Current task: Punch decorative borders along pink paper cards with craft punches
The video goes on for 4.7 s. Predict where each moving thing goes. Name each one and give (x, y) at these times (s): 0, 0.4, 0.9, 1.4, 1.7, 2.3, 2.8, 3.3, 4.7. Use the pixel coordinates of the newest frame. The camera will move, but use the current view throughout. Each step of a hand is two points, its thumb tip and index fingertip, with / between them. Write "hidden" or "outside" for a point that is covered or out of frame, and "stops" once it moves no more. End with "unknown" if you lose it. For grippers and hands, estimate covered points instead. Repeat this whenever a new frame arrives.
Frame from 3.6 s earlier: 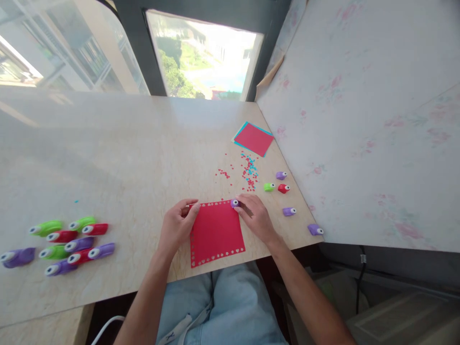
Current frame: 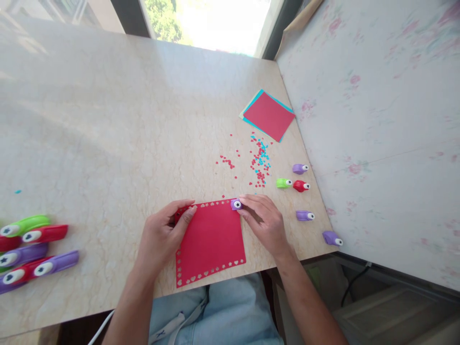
pink paper card with punched border: (211, 241) (211, 242) (211, 242) (213, 240) (215, 238) (214, 238) (215, 238) (214, 237) (208, 257)
left hand: (195, 210)/(194, 206) (196, 210)/(195, 205) (194, 210)/(195, 204) (195, 210)/(196, 203) (194, 209)/(197, 202) (194, 209)/(197, 203) (194, 209)/(197, 203) (194, 209)/(197, 203) (183, 228)/(189, 221)
right hand: (243, 210)/(237, 201) (242, 211)/(237, 202) (243, 212)/(240, 204) (251, 209)/(248, 198) (254, 204)/(254, 204) (237, 205)/(253, 212) (236, 203)/(250, 214) (234, 205)/(251, 217) (238, 214)/(237, 199)

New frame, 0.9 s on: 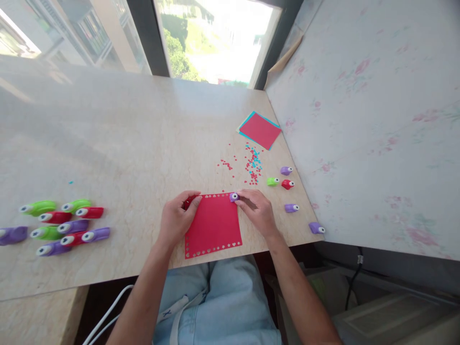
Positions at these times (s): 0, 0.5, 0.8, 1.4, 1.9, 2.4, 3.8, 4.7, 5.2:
pink paper card with punched border: (213, 224) (215, 224) (216, 224) (215, 224) (216, 224) (215, 223) (210, 236) (211, 246) (216, 237)
purple craft punch: (235, 197) (235, 198) (234, 199) (234, 200) (234, 199) (235, 199) (235, 199) (174, 211) (135, 214)
left hand: (200, 197)/(200, 196) (200, 198)/(202, 195) (200, 198)/(202, 194) (200, 198)/(202, 195) (200, 199)/(202, 195) (200, 199)/(202, 196) (192, 210)/(196, 207) (194, 213)/(200, 212) unknown
right hand: (238, 201)/(236, 194) (244, 197)/(243, 190) (246, 192)/(247, 195) (234, 195)/(247, 203) (233, 195)/(245, 204) (232, 197)/(245, 206) (235, 204)/(235, 194) (173, 223)/(174, 210) (134, 223)/(139, 218)

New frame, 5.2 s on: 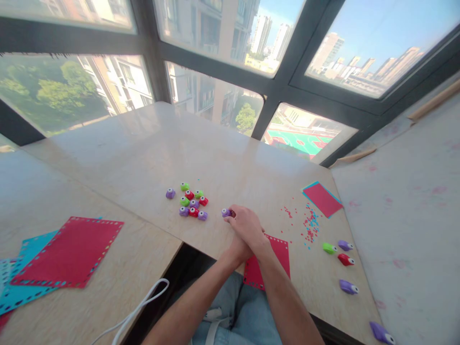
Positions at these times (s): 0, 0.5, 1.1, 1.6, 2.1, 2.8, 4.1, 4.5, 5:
pink paper card with punched border: (269, 264) (274, 261) (274, 264) (279, 271) (273, 271) (275, 263) stops
purple craft punch: (226, 213) (221, 213) (206, 210) stops
purple craft punch: (349, 287) (349, 287) (349, 287) (349, 287) (349, 287) (347, 282) (302, 251) stops
right hand: (226, 218)/(228, 216) (221, 218)/(223, 217) (209, 214)/(206, 217) (216, 218)/(208, 213) (267, 237)/(260, 232) (344, 278)/(350, 276) (302, 253)/(299, 246) stops

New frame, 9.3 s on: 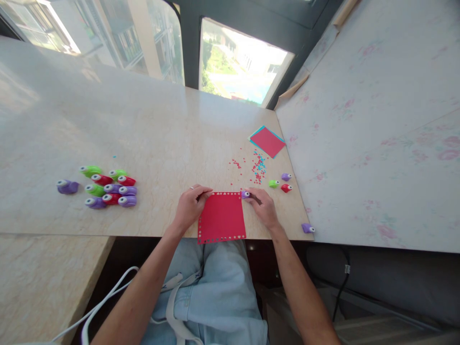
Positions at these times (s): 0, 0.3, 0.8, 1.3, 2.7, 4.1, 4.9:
right hand: (247, 197)/(245, 190) (248, 197)/(245, 190) (248, 198)/(245, 192) (244, 201)/(242, 194) (245, 204)/(242, 196) (244, 205)/(241, 198) (246, 199)/(254, 210)

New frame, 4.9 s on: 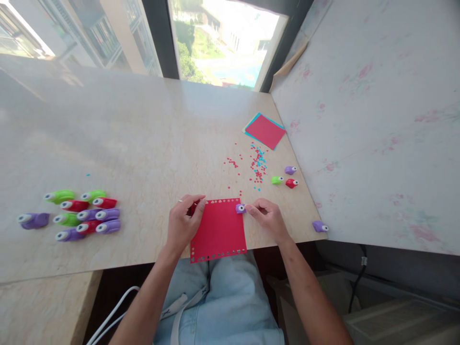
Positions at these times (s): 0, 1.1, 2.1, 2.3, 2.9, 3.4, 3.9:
right hand: (247, 206)/(257, 217) (240, 207)/(255, 214) (239, 207)/(249, 216) (239, 207)/(252, 216) (238, 207)/(254, 216) (238, 208)/(255, 216) (244, 210)/(248, 207)

